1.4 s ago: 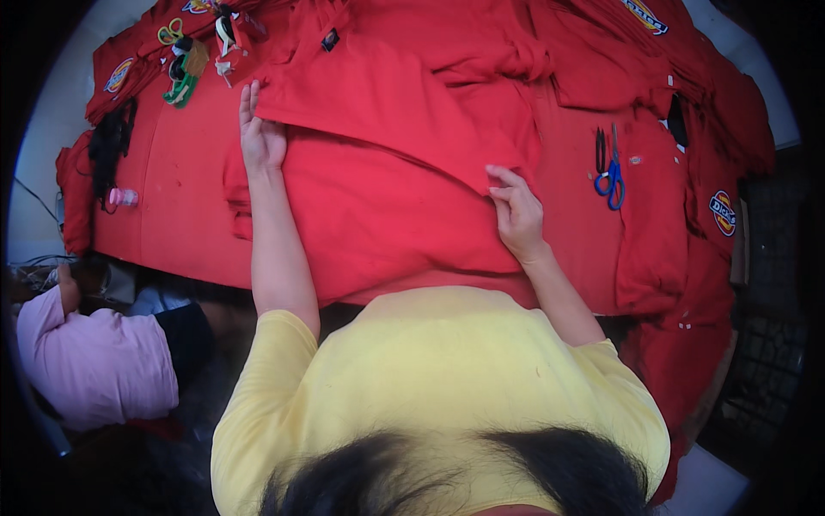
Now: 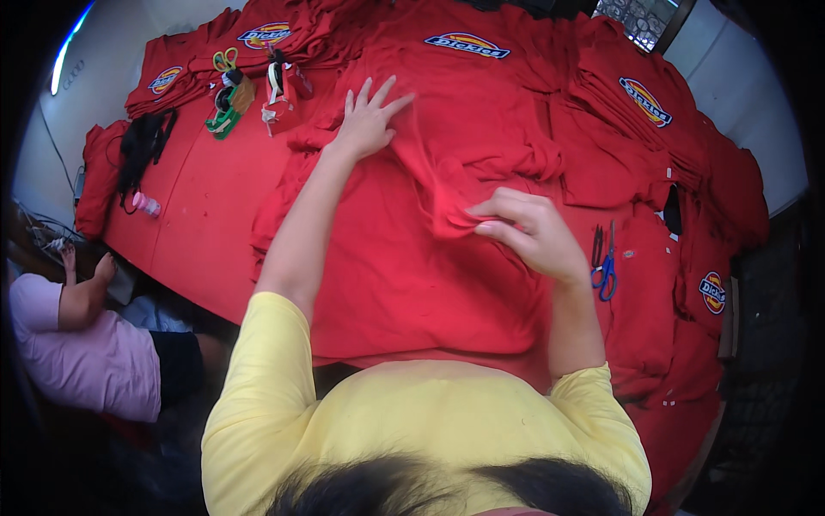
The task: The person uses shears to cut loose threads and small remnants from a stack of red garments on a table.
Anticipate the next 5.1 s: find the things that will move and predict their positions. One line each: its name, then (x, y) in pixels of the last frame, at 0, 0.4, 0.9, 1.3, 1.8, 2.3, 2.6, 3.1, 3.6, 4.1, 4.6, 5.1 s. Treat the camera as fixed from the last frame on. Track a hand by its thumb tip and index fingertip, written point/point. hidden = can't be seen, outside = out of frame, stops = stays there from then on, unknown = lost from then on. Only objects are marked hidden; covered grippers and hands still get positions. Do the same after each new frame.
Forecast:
red Dickies T-shirt: (458, 135) (471, 122) (452, 147) (449, 185) (458, 179) (429, 168) (436, 160) (415, 168) (413, 205) (430, 173) (456, 150) (463, 147)
left hand: (391, 129)/(408, 106) (374, 80)/(374, 82) (366, 205)/(356, 180) (376, 265)/(362, 249) (385, 259)/(377, 251) (442, 237)/(443, 228) (347, 213)/(337, 203) (300, 214)/(301, 202) (281, 227)/(282, 230) (273, 202)/(274, 196) (497, 231)/(499, 227) (466, 173)/(469, 166)
right hand: (487, 224)/(483, 209) (600, 136)/(588, 131) (588, 187)/(586, 183) (584, 229)/(579, 225) (575, 222)/(573, 206) (466, 228)/(466, 219) (549, 170)/(547, 158) (537, 198)/(532, 185) (506, 300)/(488, 299) (518, 210)/(517, 187) (549, 219)/(555, 206) (601, 270)/(611, 261)

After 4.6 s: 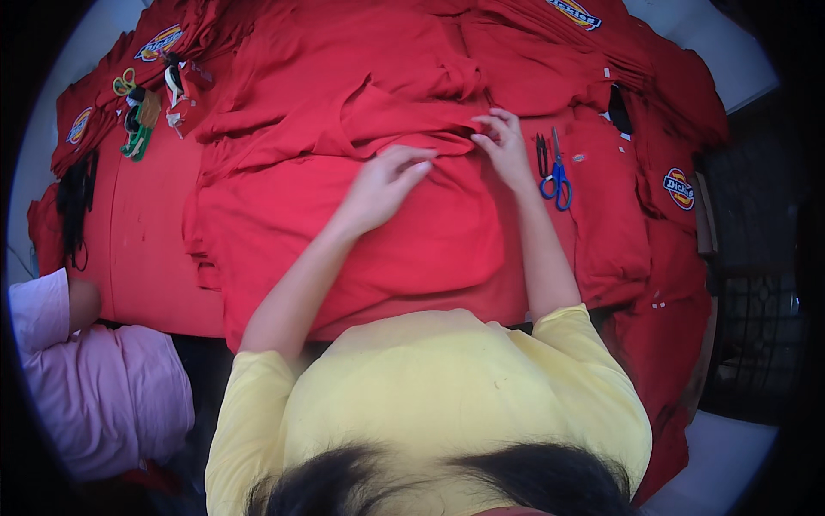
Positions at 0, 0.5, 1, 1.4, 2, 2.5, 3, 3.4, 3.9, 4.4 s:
red Dickies T-shirt: (355, 90) (354, 83) (341, 71) (341, 68) (342, 70) stops
blue-handled shears: (558, 174) (555, 168) (562, 175) (455, 178) (450, 176) (442, 178) (444, 189) (439, 185) (434, 182) (433, 175)
left hand: (415, 160)/(418, 155) (363, 108)/(366, 101) (398, 124)/(375, 91) (392, 112)/(386, 102) (393, 117)/(391, 102) (384, 117)/(382, 103) (363, 124)/(365, 118) (369, 129)/(368, 120) (371, 132)/(373, 122) (379, 134)/(378, 116)
right hand: (476, 135)/(479, 121) (548, 177)/(556, 166) (561, 182)/(564, 170) (472, 216)/(477, 179) (459, 209)/(464, 169) (457, 207)/(452, 172) (458, 220)/(461, 180) (460, 221)/(464, 181) (457, 217)/(454, 177) (456, 209)/(455, 168)

